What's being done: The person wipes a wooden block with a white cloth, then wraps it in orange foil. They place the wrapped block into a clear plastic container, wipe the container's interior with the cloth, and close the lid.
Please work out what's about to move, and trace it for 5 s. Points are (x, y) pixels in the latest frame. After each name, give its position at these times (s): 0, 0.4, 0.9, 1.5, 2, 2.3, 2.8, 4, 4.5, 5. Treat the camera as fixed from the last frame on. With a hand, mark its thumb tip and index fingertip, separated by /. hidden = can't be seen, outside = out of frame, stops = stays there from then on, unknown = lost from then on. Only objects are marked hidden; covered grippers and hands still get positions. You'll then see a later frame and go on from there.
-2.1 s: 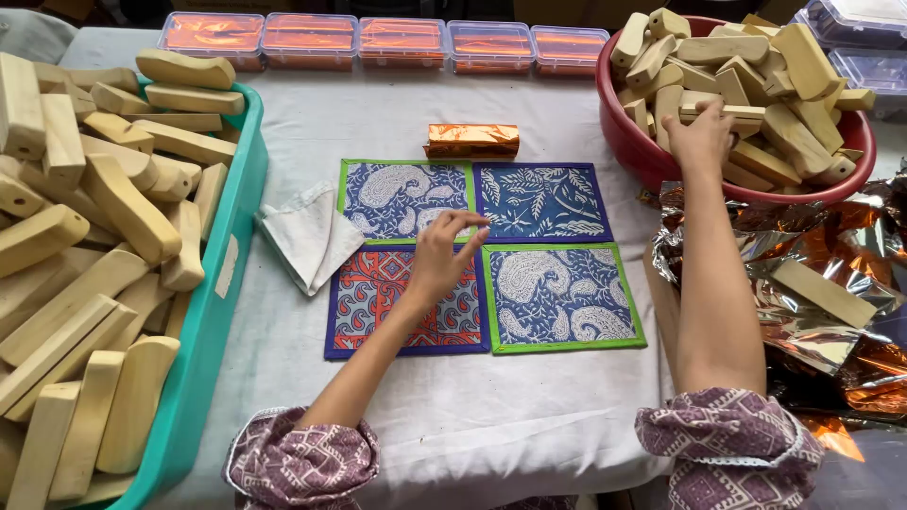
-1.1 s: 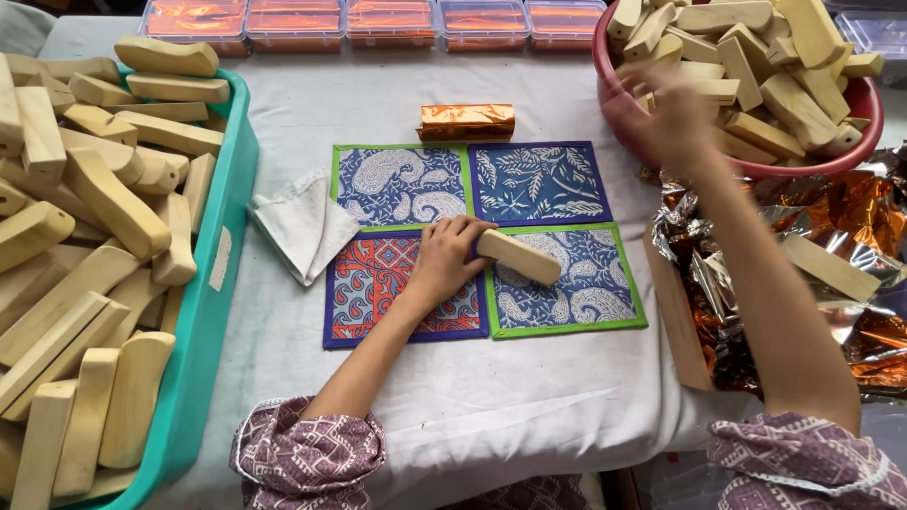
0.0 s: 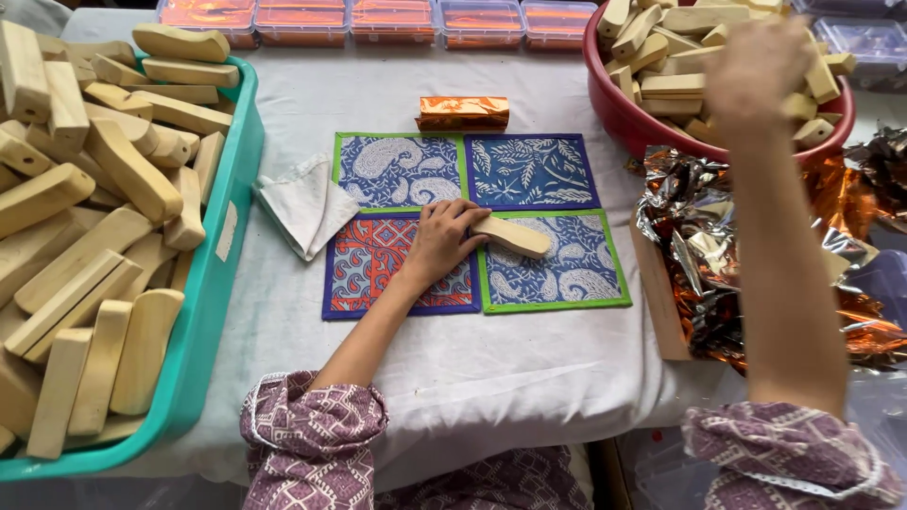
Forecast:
pale curved wooden block: (510, 235) (488, 226) (489, 228) hidden hidden hidden (491, 215) (523, 217) (475, 171) (509, 203)
pale curved wooden block: hidden (488, 177) (488, 205) (481, 201) (474, 198) stops
white cloth: (305, 207) (305, 207) (295, 186) (496, 202) (475, 220) (472, 202) (494, 185) (554, 170) (482, 215) (538, 171)
left hand: (487, 241)/(486, 211) (446, 219)/(438, 200) (324, 196)/(310, 193) (441, 187)/(428, 163) (422, 180)/(415, 167) (439, 185)/(431, 176) (503, 253)/(482, 180) (505, 241)/(508, 220) (495, 220)/(430, 154) (472, 211)/(470, 213)
right hand: (711, 60)/(770, 57) (497, 180)/(500, 150) (516, 183)/(515, 172) (505, 190)/(526, 144) (465, 238)/(470, 202) (477, 196)/(486, 181) (506, 183)/(490, 177) (560, 165)/(549, 165) (489, 192)/(474, 184) (542, 166)/(532, 165)

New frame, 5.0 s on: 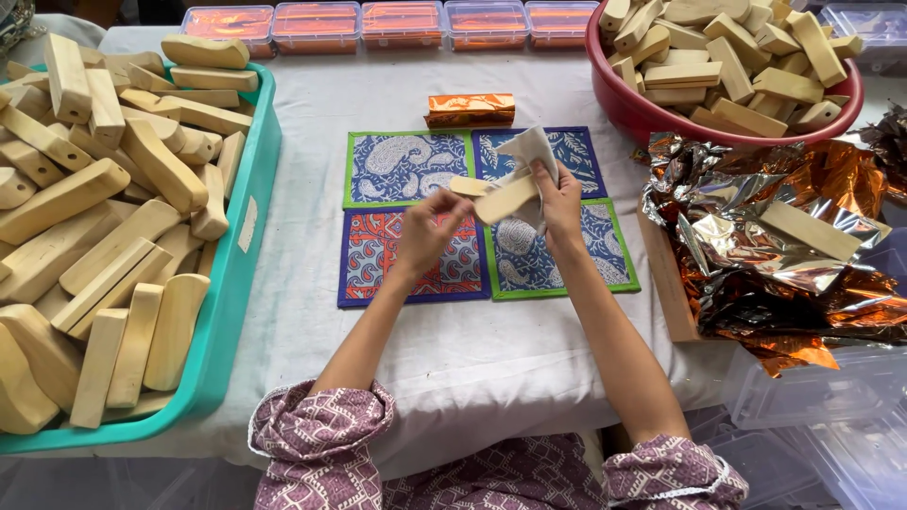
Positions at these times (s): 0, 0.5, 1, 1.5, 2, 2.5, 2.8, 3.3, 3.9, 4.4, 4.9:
pale curved wooden block: (506, 198) (518, 216) (460, 188) (514, 210) (448, 195) (465, 207) (476, 218) hidden hidden hidden (474, 218)
pale curved wooden block: (473, 187) (473, 187) hidden hidden hidden hidden (489, 191) (488, 199) (503, 212) (459, 197) (500, 201)
white cloth: (529, 163) (518, 166) (486, 188) (513, 170) (479, 181) (494, 187) (508, 170) (512, 177) (502, 178) (486, 197) (519, 170)
left hand: (469, 207)/(467, 209) (511, 260)/(499, 220) (481, 220)/(430, 153) (508, 253)/(485, 184) (487, 228)/(438, 162) (492, 248)/(448, 170) (465, 214)/(439, 172) (485, 216)/(470, 196) (500, 245)/(483, 184) (466, 206)/(433, 162) (513, 249)/(482, 176)
right hand: (536, 161)/(528, 161) (534, 165)/(529, 162) (490, 187)/(482, 187) (526, 170)/(522, 165) (486, 192)/(475, 194) (499, 208)/(498, 179) (511, 181)/(514, 172) (541, 165)/(511, 166) (515, 175)/(507, 168) (488, 189)/(479, 197) (523, 170)/(513, 169)

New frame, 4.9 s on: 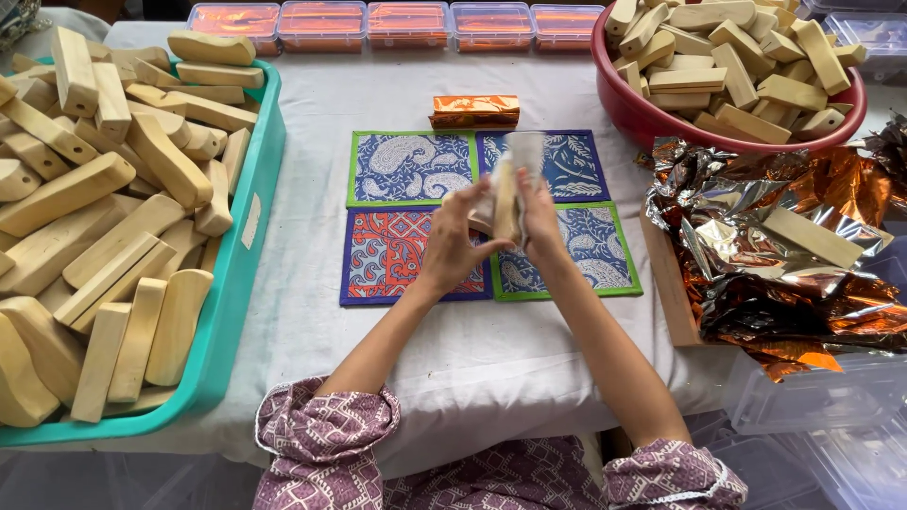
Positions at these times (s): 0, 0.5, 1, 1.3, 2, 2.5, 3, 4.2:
pale curved wooden block: (480, 221) (480, 221) (480, 221) (480, 221) (480, 221) (481, 207) (483, 192) (465, 167)
pale curved wooden block: (505, 200) (470, 195) (528, 218) (492, 194) (500, 190) (450, 219) hidden (451, 197)
white cloth: (522, 170) (494, 190) (533, 173) (493, 174) (526, 153) (464, 192) (492, 167) (478, 193)
left hand: (514, 248)/(485, 175) (474, 201)/(432, 149) (519, 258)/(520, 206) (500, 245)/(472, 167) (481, 206)/(458, 165) (433, 178)/(416, 171) (489, 220)/(468, 173) (490, 217)/(443, 154)
right hand: (525, 170)/(515, 168) (497, 183)/(490, 188) (557, 168)/(535, 172) (504, 180)/(493, 178) (536, 161)/(527, 165) (477, 215)/(465, 185) (502, 180)/(512, 191) (483, 194)/(483, 168)

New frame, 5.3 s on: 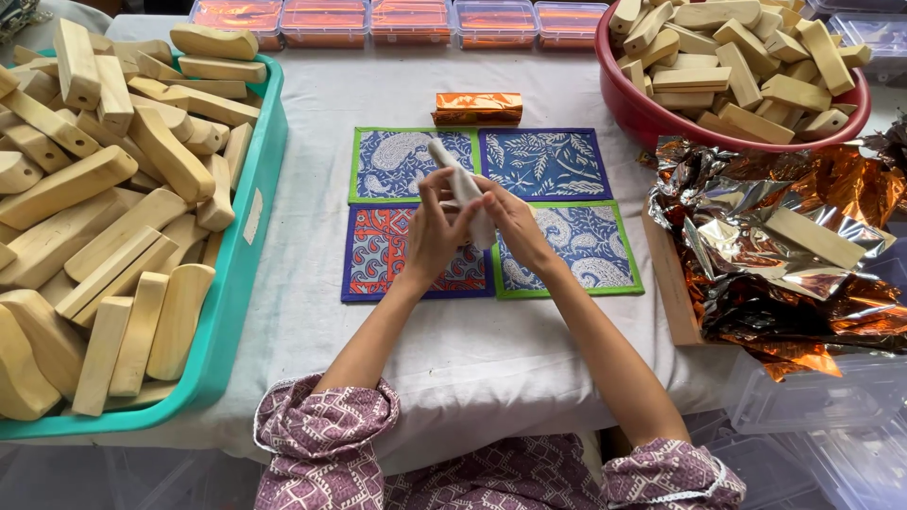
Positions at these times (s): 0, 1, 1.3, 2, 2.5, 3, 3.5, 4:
pale curved wooden block: hidden (478, 194) (492, 200) (496, 190) (501, 183) (493, 193) (506, 195) (487, 215)
pale curved wooden block: hidden (456, 217) (456, 217) (455, 208) (475, 187) (479, 193) (491, 193) (484, 203)
white cloth: (466, 194) (422, 172) (295, 148) (297, 197) stops
left hand: (479, 202)/(447, 172) (417, 166)/(381, 166) (322, 172)/(325, 163) (482, 225)/(464, 200) (478, 206)/(458, 167) (489, 213)/(468, 163) (493, 224)/(474, 188) (464, 230)/(460, 187)
right hand: (488, 197)/(467, 180) (485, 189)/(479, 174) (500, 184)/(499, 171) (496, 206)/(502, 175) (504, 185)/(503, 164) (489, 194)/(493, 172) (496, 192)/(507, 170) (503, 218)/(499, 183)

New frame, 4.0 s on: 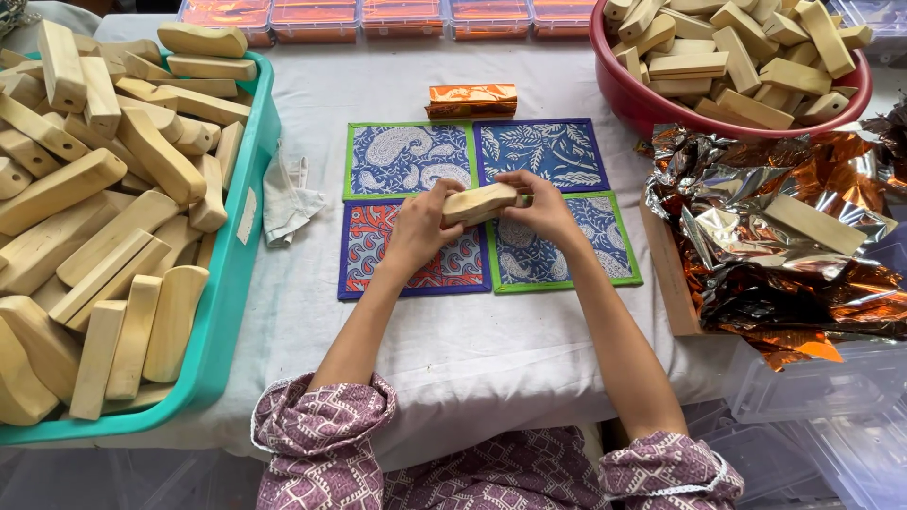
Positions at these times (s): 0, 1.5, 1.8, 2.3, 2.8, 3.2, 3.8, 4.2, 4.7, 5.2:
orange and silver foil sheet: (767, 229) (767, 229) (767, 229) (767, 229) (767, 229) (767, 229) (767, 229) (767, 229) (767, 229) (742, 223)
left hand: (460, 227)/(455, 184) (457, 216)/(456, 187) (455, 215)/(455, 187) (456, 218)/(455, 184) (457, 219)/(445, 180) (455, 188)/(443, 167) (439, 176)/(438, 170) stops
right hand: (500, 214)/(495, 179) (506, 217)/(494, 184) (509, 218)/(495, 182) (512, 218)/(499, 182) (510, 219)/(498, 183) (549, 143)/(561, 118) (866, 63)/(856, 72) (756, 145)/(760, 141) (699, 192)/(707, 162) (733, 170)/(735, 158)

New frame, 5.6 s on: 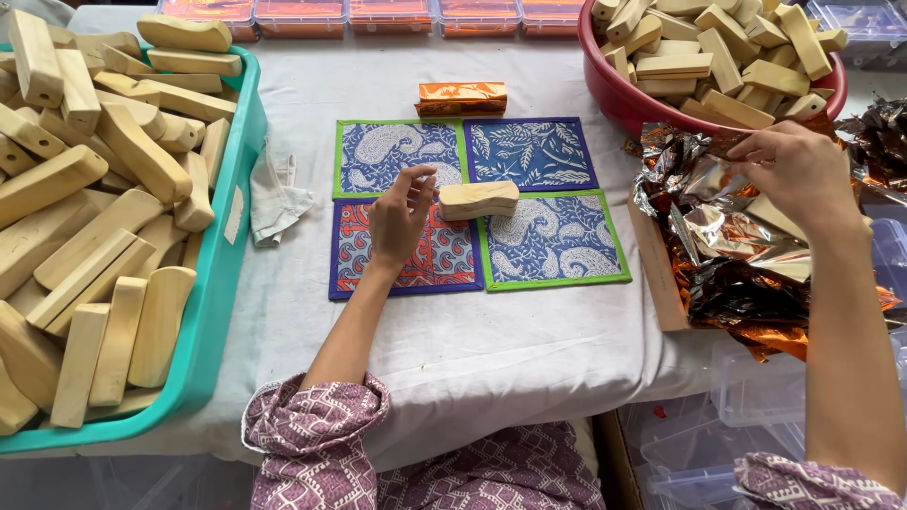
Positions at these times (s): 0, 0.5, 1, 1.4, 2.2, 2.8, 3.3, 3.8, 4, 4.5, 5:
orange and silver foil sheet: (744, 224) (756, 217) (772, 212) (740, 104) (496, 174) (513, 151) (432, 165) (488, 187) (510, 177) (449, 123) (453, 154)
left hand: (433, 181)/(431, 171) (434, 177)/(432, 167) (436, 177)/(434, 168) (436, 177)/(435, 168) (459, 184)/(447, 162) (452, 183)/(457, 173) (428, 165)/(438, 167) (454, 176)/(423, 150) (512, 249)/(490, 206) (451, 182)/(452, 167) (456, 191)/(456, 173)
right hand: (736, 168)/(739, 160) (702, 248)/(720, 226) (766, 191)/(782, 192) (820, 95)/(835, 92) (554, 149)/(543, 149) (557, 149)/(535, 140) (520, 176)/(510, 130) (519, 163)/(519, 171) (542, 152)/(544, 139) (492, 190)/(520, 130) (498, 214)/(494, 175)

